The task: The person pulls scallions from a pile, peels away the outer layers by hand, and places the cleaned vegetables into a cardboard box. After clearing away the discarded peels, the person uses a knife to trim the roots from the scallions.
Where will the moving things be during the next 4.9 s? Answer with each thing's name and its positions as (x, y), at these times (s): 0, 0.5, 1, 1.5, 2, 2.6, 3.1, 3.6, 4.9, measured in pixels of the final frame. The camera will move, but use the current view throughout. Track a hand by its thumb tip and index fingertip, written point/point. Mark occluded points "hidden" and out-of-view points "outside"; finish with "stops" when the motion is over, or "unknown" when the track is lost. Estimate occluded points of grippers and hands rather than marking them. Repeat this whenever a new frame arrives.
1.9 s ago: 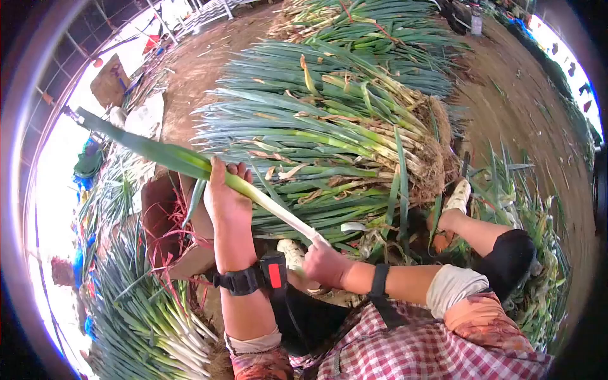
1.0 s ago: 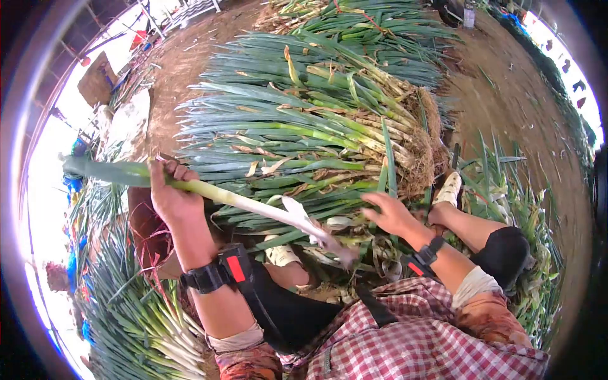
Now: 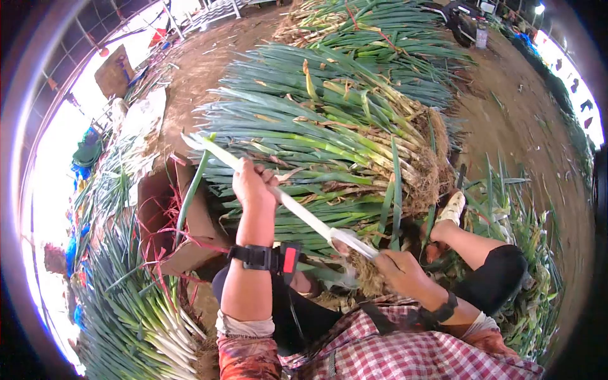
scallion: (271, 188) (250, 188) (342, 160) (134, 284) outside hidden hidden hidden hidden
scallion: hidden hidden hidden hidden hidden hidden (346, 139) (337, 138) (323, 173)
left hand: (245, 157)/(249, 164) (222, 156)/(230, 165) (318, 240)/(339, 239) (172, 348)/(169, 333) outside (199, 244)/(213, 233) (281, 193)/(289, 195) (325, 196)/(331, 200) (304, 164)/(312, 166)
right hand: (377, 258)/(377, 263) (424, 281)/(428, 283) (369, 154)/(385, 123) (424, 170)/(416, 168) (444, 165)/(438, 165) (428, 238)/(428, 249) (392, 175)/(399, 159) (396, 185)/(405, 179) (379, 263)/(379, 271)

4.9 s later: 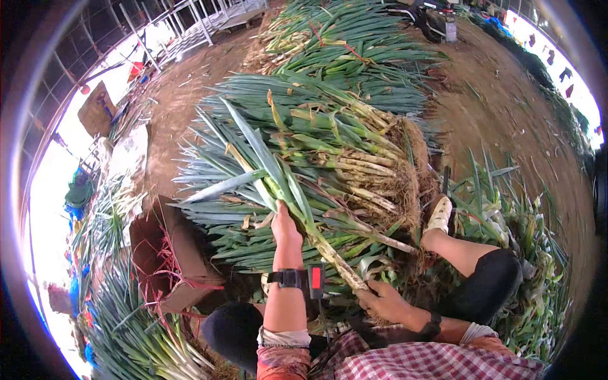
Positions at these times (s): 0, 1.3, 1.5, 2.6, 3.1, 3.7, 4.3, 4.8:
scallion: (295, 209) (280, 199) (271, 221) (271, 221) (269, 231) (249, 223) (260, 223) (271, 214)
left hand: (277, 201)/(286, 200) (357, 281)/(361, 285) (283, 239)/(296, 244) (278, 230)/(292, 233) (266, 233)/(280, 228) (244, 229)/(259, 220) (269, 238)/(278, 238) (259, 250)/(271, 256)
right hand: (358, 292)/(362, 297) (353, 264)/(350, 246) (362, 288)/(357, 274) (340, 302)/(335, 288) (328, 280)/(319, 285) (388, 278)/(393, 266) (318, 292)/(326, 286) (331, 249)/(329, 262)

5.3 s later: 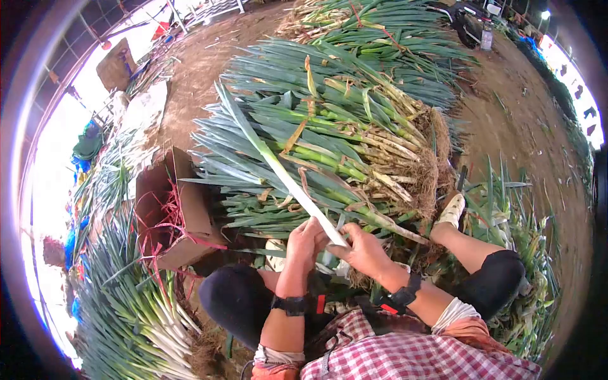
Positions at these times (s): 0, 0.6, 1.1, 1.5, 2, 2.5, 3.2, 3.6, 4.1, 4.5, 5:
scallion: (287, 180) (292, 180) (293, 184) (280, 187) (154, 268) (109, 376) hidden hidden hidden hidden hidden
scallion: (337, 197) (337, 197) (337, 197) (337, 197) (337, 197) (337, 197) (323, 193) (329, 197) (281, 179) (312, 175) (324, 176)
left hand: (312, 218)/(319, 221) (329, 221)/(328, 223) (325, 219)/(325, 220) (301, 205)/(296, 200) (163, 286)/(149, 259) outside (154, 288)/(155, 277) (303, 195)/(310, 190) (284, 179)/(284, 173) (318, 196)/(326, 191) (327, 227)/(333, 236)
right hand: (333, 246)/(346, 236) (338, 233)/(345, 239) (365, 247)/(366, 221) (365, 299)/(365, 295) (374, 274)/(381, 269) (368, 280)/(374, 276) (391, 236)/(394, 229) (382, 232)/(391, 223) (340, 247)/(348, 235) (356, 255)/(356, 253) (374, 237)/(367, 251)

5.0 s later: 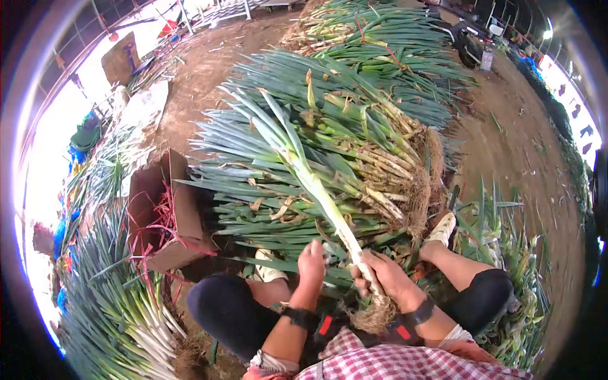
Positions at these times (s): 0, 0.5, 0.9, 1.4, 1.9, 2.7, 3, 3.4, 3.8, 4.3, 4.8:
scallion: (318, 190) (315, 196) (330, 197) (316, 198) (331, 192) (315, 210) (319, 201) (293, 209) (290, 210) (287, 211) (263, 205)
left hand: (318, 240)/(324, 249) (310, 197)/(313, 203) (369, 291)/(374, 284) (313, 205)/(322, 213) (366, 288)/(364, 286) (337, 239)/(332, 243) (375, 279)/(375, 265) (305, 220)/(311, 224) (303, 216)/(309, 217) (294, 213)/(300, 216) (265, 196)/(269, 201)
right hand: (365, 252)/(357, 265) (364, 278)/(358, 284) (377, 255)/(365, 268) (357, 272)/(358, 282) (369, 262)/(374, 256) (360, 274)/(363, 263) (359, 259)/(355, 256) (363, 267)/(363, 265) (377, 264)/(391, 238) (338, 264)/(337, 268) (420, 311)/(420, 315)

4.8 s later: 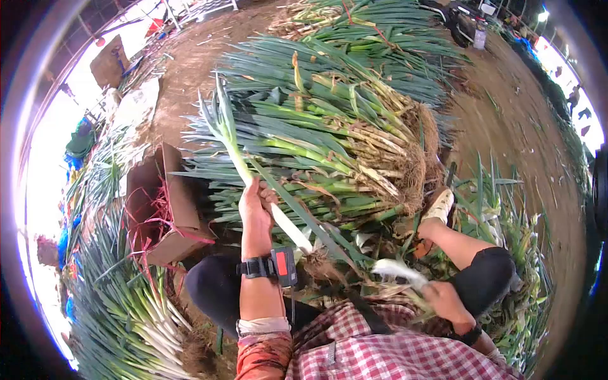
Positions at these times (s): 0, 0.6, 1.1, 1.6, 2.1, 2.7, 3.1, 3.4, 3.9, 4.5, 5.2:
scallion: (255, 188) (132, 265) (114, 370) hidden hidden hidden hidden hidden hidden hidden hidden
scallion: (312, 156) (312, 156) (312, 156) (312, 156) (309, 155) (301, 165) (286, 177) (299, 179) (293, 194) (293, 199) (293, 183)
left hand: (255, 178)/(260, 183) (122, 281)/(118, 266) outside (142, 268)/(147, 256) (291, 202)/(298, 200) (303, 176)/(307, 171) (274, 167)/(283, 166) (307, 200)/(316, 210) (289, 211)/(306, 214) (283, 198)/(296, 197) (371, 269)/(376, 269)
right hand: (419, 290)/(420, 294) (355, 283)/(363, 275) (365, 276)/(372, 270) (381, 272)/(392, 269) (375, 187)/(386, 178) (358, 225)/(359, 238) (351, 260)/(364, 235) (352, 240)/(350, 240) (374, 252)/(368, 266) (363, 265)/(357, 278) (367, 243)/(359, 258)

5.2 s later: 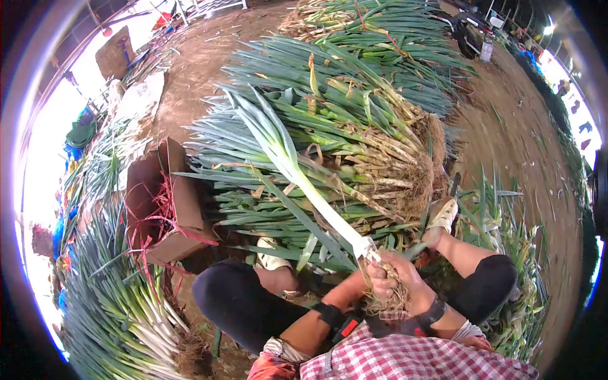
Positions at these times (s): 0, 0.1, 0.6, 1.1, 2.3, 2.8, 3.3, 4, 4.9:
scallion: (306, 187) (310, 184) (303, 196) (330, 191) (104, 355) hidden hidden hidden hidden
scallion: (321, 174) (321, 174) (321, 174) (321, 174) hidden hidden (315, 169) (302, 196) (298, 203)
left hand: (379, 276)/(383, 276) (343, 234)/(344, 237) (310, 204)/(318, 209) (309, 177)/(315, 184) unknown
right hand: (386, 251)/(377, 266) (382, 244)/(374, 259) (342, 252)/(337, 234) (393, 288)/(391, 277) (380, 265)/(391, 264) (385, 266)/(397, 258) (379, 217)/(388, 200) (365, 267)/(367, 255) (369, 264)/(358, 273)

